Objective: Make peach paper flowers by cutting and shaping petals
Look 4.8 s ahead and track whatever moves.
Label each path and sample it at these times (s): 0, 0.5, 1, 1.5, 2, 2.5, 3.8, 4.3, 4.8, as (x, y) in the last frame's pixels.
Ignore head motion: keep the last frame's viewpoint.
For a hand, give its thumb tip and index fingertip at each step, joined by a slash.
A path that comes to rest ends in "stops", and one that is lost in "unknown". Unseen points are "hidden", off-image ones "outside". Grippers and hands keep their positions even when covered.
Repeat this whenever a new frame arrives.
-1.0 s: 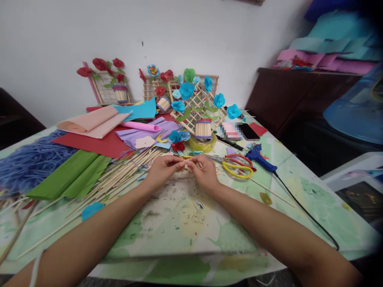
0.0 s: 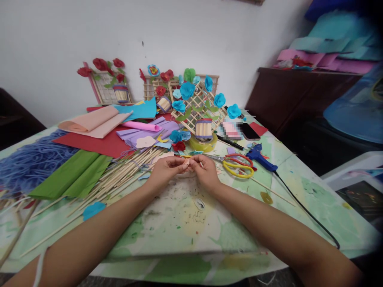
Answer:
left hand: (189, 165)/(190, 162) (188, 162)/(189, 163) (188, 163)/(188, 164) (188, 164)/(187, 166) (189, 165)/(189, 166) (190, 166)/(186, 165) (188, 165)/(184, 163) (186, 161)/(184, 159) (185, 161)/(182, 160)

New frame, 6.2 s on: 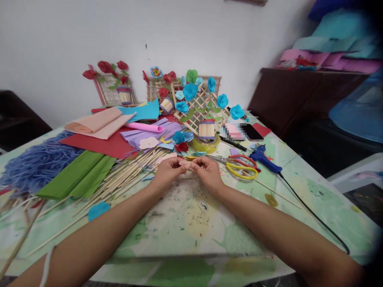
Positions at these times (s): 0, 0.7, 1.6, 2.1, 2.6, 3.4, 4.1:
peach paper flower cutout: (188, 165) (184, 163) (183, 160) (186, 165) (195, 176) (197, 175) (199, 175)
scissors with red and yellow handles: (235, 165) (234, 162) (231, 156) (214, 169) (208, 175) stops
left hand: (191, 165)/(189, 165) (188, 164)/(188, 166) (187, 159)/(185, 161) (190, 165)/(189, 165) (199, 177)/(198, 179) (199, 174)/(198, 177) (200, 174)/(198, 176)
right hand: (191, 163)/(192, 166) (219, 153)/(219, 154) (230, 159)/(235, 152) (207, 170)/(208, 157) (201, 178)/(201, 163) (203, 178)/(203, 163) (202, 176)/(205, 161)

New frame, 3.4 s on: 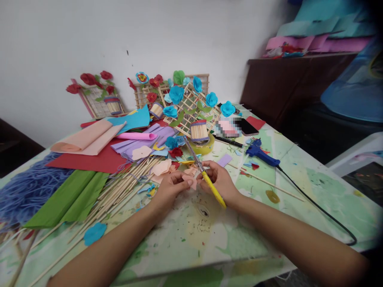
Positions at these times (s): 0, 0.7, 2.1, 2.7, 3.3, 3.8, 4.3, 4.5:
peach paper flower cutout: (191, 182) (194, 181) (176, 167) stops
scissors with red and yellow handles: (205, 177) (205, 177) (209, 178) (208, 179) (208, 179) (208, 179) (217, 163) (226, 158)
left hand: (194, 181)/(193, 184) (194, 181)/(193, 183) (181, 169)/(182, 170) stops
right hand: (198, 184)/(197, 168) (196, 183)/(198, 166) (201, 189)/(205, 174) (201, 189)/(205, 175) (200, 189)/(205, 174) (202, 187)/(203, 174) (213, 168)/(217, 160) (225, 160)/(228, 152)

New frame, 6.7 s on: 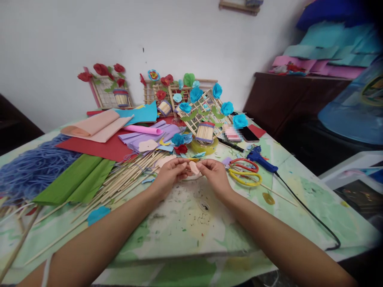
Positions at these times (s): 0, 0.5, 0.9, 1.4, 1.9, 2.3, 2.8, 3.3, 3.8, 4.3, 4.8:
peach paper flower cutout: (194, 167) (193, 172) (192, 168) (193, 169) (191, 172) (190, 173) (192, 171) (192, 172) (193, 170) (169, 158) (168, 159)
left hand: (189, 164)/(191, 162) (195, 170)/(194, 169) (191, 170)/(190, 166) (187, 161)/(189, 166) (192, 173)/(191, 164) (192, 173)/(191, 169) (190, 169)/(191, 165) (194, 174)/(193, 169) (193, 170)/(191, 173) (168, 157)/(167, 162) (156, 145)/(157, 145)
right hand: (197, 164)/(196, 168) (194, 170)/(195, 172) (198, 167)/(198, 168) (199, 172)/(196, 168) (197, 173)/(193, 170) (193, 173)/(192, 173) (197, 171)/(198, 172) (197, 170)/(197, 171) (198, 169)/(198, 171) (198, 167)/(197, 171) (205, 159)/(208, 169)

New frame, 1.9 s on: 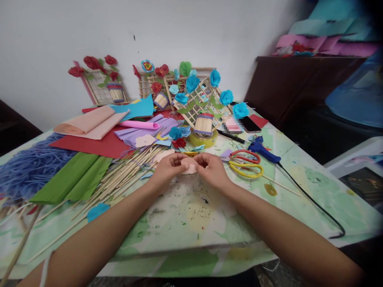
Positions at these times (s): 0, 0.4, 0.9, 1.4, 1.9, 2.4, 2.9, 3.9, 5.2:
peach paper flower cutout: (189, 166) (188, 167) (191, 164) (190, 165) (191, 164) (167, 152) stops
peach paper flower cutout: (145, 140) (145, 140) (145, 140) (145, 140) (145, 140) (145, 140) (146, 139) (191, 167) (190, 164)
left hand: (190, 167)/(189, 158) (190, 167)/(189, 163) (188, 163)/(189, 159) (192, 168)/(191, 163) (191, 164)/(190, 167) (165, 152)/(164, 157) (152, 139)/(154, 140) (187, 163)/(193, 161) (192, 162)/(191, 163)
right hand: (195, 166)/(191, 164) (192, 166)/(190, 167) (195, 164)/(196, 165) (196, 163)/(195, 164) (196, 163)/(196, 165) (196, 160)/(196, 164) (203, 152)/(207, 162) (194, 167)/(195, 167) (198, 153)/(198, 162)

